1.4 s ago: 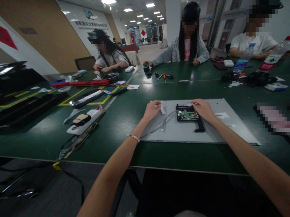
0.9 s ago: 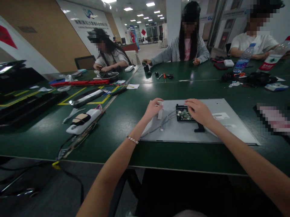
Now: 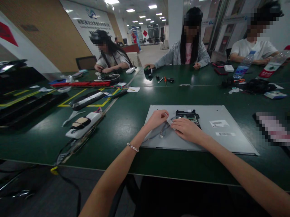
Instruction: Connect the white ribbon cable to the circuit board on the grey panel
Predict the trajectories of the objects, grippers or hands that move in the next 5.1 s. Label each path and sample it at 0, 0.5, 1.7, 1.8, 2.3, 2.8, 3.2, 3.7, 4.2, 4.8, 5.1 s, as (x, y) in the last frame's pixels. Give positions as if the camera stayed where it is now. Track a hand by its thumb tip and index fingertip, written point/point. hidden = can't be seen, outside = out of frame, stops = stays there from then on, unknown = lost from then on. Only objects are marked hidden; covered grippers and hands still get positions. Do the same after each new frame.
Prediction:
grey metal display panel: (203, 129) (203, 129) (203, 129) (203, 129) (203, 129) (203, 129) (203, 129) (203, 129) (194, 131) (177, 129) (158, 125)
short white ribbon strip: (169, 121) (168, 124) (168, 124) (169, 124) (169, 124) (169, 124) (169, 125) (170, 126) (131, 115) stops
left hand: (168, 117)/(169, 117) (166, 118)/(167, 118) (168, 117)/(169, 119) (167, 119)/(169, 120) (169, 126)/(169, 122) (169, 128)/(169, 120) (170, 126)/(169, 121) (171, 127)/(170, 119) (167, 111)/(167, 110) (179, 122)/(179, 120) (184, 130)/(184, 123)
right hand: (176, 131)/(170, 130) (174, 130)/(170, 130) (174, 129)/(168, 129) (174, 129)/(168, 129) (171, 135)/(169, 132) (170, 141)/(173, 139) (172, 138)/(174, 139) (207, 120)/(201, 112) (229, 139)/(221, 126) (209, 137)/(204, 124) (192, 132)/(190, 121)

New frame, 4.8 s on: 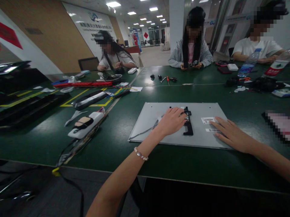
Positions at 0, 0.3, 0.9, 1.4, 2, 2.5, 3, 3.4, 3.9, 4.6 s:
grey metal display panel: (182, 128) (162, 124) (152, 119) (155, 117) (153, 117) (153, 117) (153, 117) (153, 117) (153, 117) (158, 117)
circuit board in black bracket: (185, 116) (185, 116) (185, 116) (153, 108) (147, 104) stops
short white ribbon strip: (135, 113) (135, 113) (135, 113) (135, 113) hidden hidden (135, 111) (134, 83) (143, 95) (143, 95)
left hand: (185, 120)/(185, 118) (191, 128)/(190, 122) (185, 127)/(185, 121) (163, 124)/(160, 110) (154, 107)/(152, 101) (137, 115)/(136, 113) (133, 116)/(135, 117) (130, 88)/(131, 88) (137, 96)/(138, 96) (140, 99)/(141, 96)
right hand: (217, 136)/(211, 123) (199, 131)/(196, 120) (181, 125)/(178, 115) (177, 123)/(177, 115) stops

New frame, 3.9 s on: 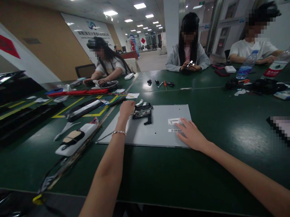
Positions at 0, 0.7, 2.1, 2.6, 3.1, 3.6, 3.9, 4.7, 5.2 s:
grey metal display panel: (151, 125) (156, 126) (187, 132) (192, 135) stops
circuit board in black bracket: (143, 112) (143, 112) (143, 112) (177, 117) (185, 120) (191, 124) (191, 124) (192, 126) (193, 130)
left hand: (134, 104)/(135, 103) (137, 108)/(139, 104) (155, 115)/(148, 112) (172, 115)/(169, 105) (179, 127)/(180, 112) (184, 132)/(184, 113) (183, 133)/(182, 115) (183, 135)/(183, 117) (184, 140)/(184, 121)
right hand: (177, 133)/(175, 125) (187, 135)/(181, 125) (206, 117)/(209, 110) (210, 116)/(213, 111) (210, 117)/(213, 111) (210, 117)/(213, 112) (211, 117)/(213, 111) (210, 117)/(213, 111) (209, 119)/(210, 114)

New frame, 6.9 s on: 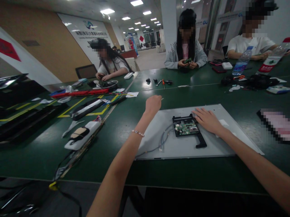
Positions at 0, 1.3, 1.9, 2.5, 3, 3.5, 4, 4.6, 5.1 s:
short white ribbon strip: (162, 99) hidden (173, 114) (172, 114) (172, 113) (172, 113) (172, 113) (172, 116) (173, 118)
left hand: (160, 100)/(160, 101) (180, 121)/(180, 121) (173, 120)/(174, 120) (182, 125)/(181, 114) (184, 140)/(184, 117) (184, 138)/(185, 117) (184, 139)/(187, 117) (178, 120)/(178, 109) (170, 118)/(175, 113)
right hand: (196, 118)/(192, 112) (186, 120)/(180, 118) (193, 112)/(191, 112) (196, 113)/(192, 113) (195, 114)/(192, 113) (193, 116)/(190, 116) (192, 116)/(189, 117) (193, 116)/(189, 116) (196, 115)/(190, 112)

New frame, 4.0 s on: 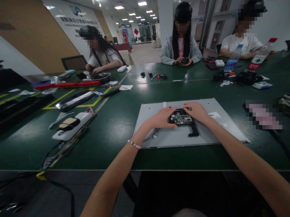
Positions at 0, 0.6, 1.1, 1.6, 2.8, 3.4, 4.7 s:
short white ribbon strip: (164, 104) (165, 107) (165, 110) (159, 101) (159, 121) (160, 123) (165, 128)
left hand: (176, 128)/(179, 108) (171, 111)/(171, 101) (163, 110)/(168, 105) (157, 100)/(158, 100) (159, 124)/(161, 119) (157, 121)/(159, 119) (164, 125)/(163, 118)
right hand: (184, 108)/(182, 109) (185, 108)/(182, 108) (188, 107)/(182, 104) (188, 106)/(181, 103) (168, 144)/(162, 134) (168, 144)/(162, 134) (168, 148)/(164, 135)

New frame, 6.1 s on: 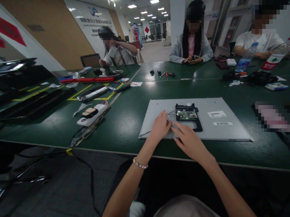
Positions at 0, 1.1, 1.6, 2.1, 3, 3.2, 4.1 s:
grey metal display panel: (191, 124) (185, 121) (160, 116) (157, 114) stops
circuit board in black bracket: (187, 114) (187, 114) (187, 114) (187, 114) (147, 103) stops
short white ribbon strip: (169, 120) (164, 117) (138, 113) (138, 113) (138, 113) hidden hidden
left hand: (170, 121)/(169, 116) (162, 120)/(161, 113) (160, 133)/(156, 125) (159, 127)/(154, 114) (155, 110)/(149, 100) (151, 109)/(146, 99) (137, 94)/(138, 94)
right hand: (177, 138)/(170, 129) (216, 138)/(211, 121) (183, 132)/(179, 117) (175, 131)/(174, 117) stops

